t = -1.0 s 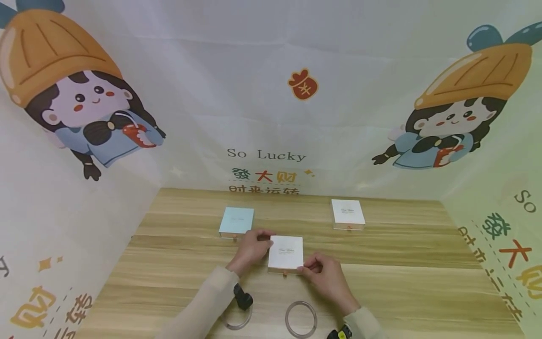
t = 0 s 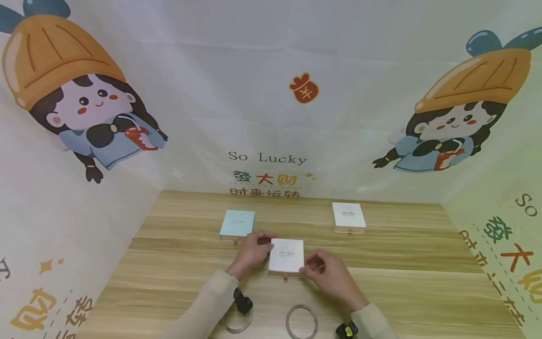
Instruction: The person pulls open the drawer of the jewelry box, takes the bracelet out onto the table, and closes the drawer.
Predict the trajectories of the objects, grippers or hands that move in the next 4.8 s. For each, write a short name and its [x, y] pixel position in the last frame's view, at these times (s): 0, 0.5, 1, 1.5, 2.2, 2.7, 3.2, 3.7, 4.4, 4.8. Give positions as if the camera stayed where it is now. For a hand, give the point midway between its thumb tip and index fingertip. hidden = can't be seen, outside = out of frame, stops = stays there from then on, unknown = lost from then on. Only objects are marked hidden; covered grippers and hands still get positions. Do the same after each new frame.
left hand: [268, 236] [274, 228] [286, 214] [299, 209] [314, 201] [322, 194] [327, 203] [327, 205] [324, 209] [320, 217]
right hand: [294, 258] [307, 241] [324, 226] [338, 219] [350, 212] [349, 219] stops

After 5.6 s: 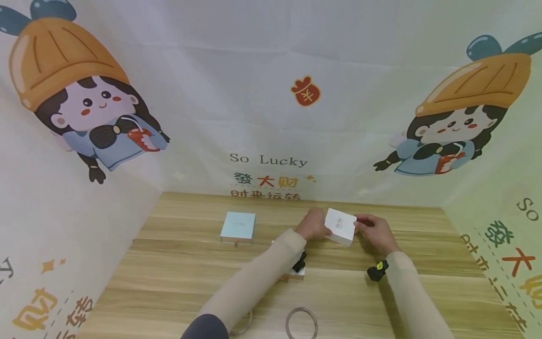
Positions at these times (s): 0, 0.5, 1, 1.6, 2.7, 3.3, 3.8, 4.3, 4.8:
left hand: [317, 227] [319, 230] [320, 229] [325, 220] [328, 225] stops
right hand: [343, 216] [339, 213] [338, 213] [344, 217] [343, 225] [343, 226] [346, 226] [347, 226] [351, 227]

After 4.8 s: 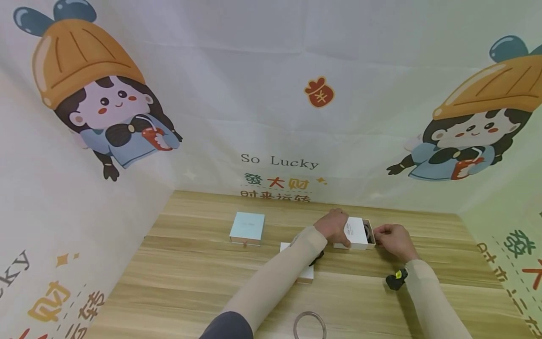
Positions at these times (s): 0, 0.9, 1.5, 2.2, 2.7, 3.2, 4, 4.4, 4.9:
right hand: [361, 230] [368, 230] [371, 231] [374, 231] [376, 231] [377, 231] [378, 231] [378, 231] [381, 227]

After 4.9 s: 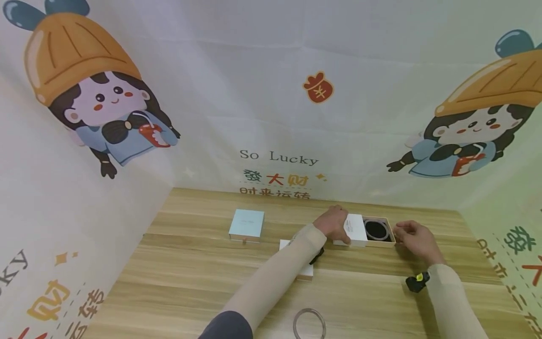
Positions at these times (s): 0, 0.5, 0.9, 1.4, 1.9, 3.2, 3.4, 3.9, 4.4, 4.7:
translucent bangle bracelet: [376, 230] [376, 230] [376, 229] [375, 228] [371, 228] [376, 227] [378, 230] [373, 245] [366, 275] [362, 292]
right hand: [380, 223] [368, 221] [361, 223] [354, 225] [352, 224] [355, 223] [357, 225] [352, 237] [346, 264] [341, 279]

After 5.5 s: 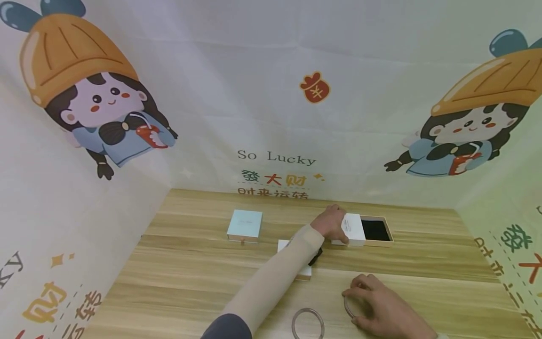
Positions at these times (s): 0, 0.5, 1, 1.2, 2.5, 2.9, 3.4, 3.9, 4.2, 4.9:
right hand: [336, 297] [333, 295] [335, 271] [338, 265] [381, 214] [380, 219] [377, 227] stops

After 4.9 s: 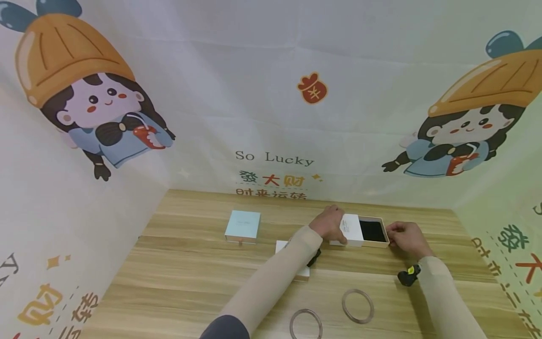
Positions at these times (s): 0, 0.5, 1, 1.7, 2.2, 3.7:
right hand: [373, 228] [371, 227] [366, 227] [356, 227] [349, 227] [343, 217]

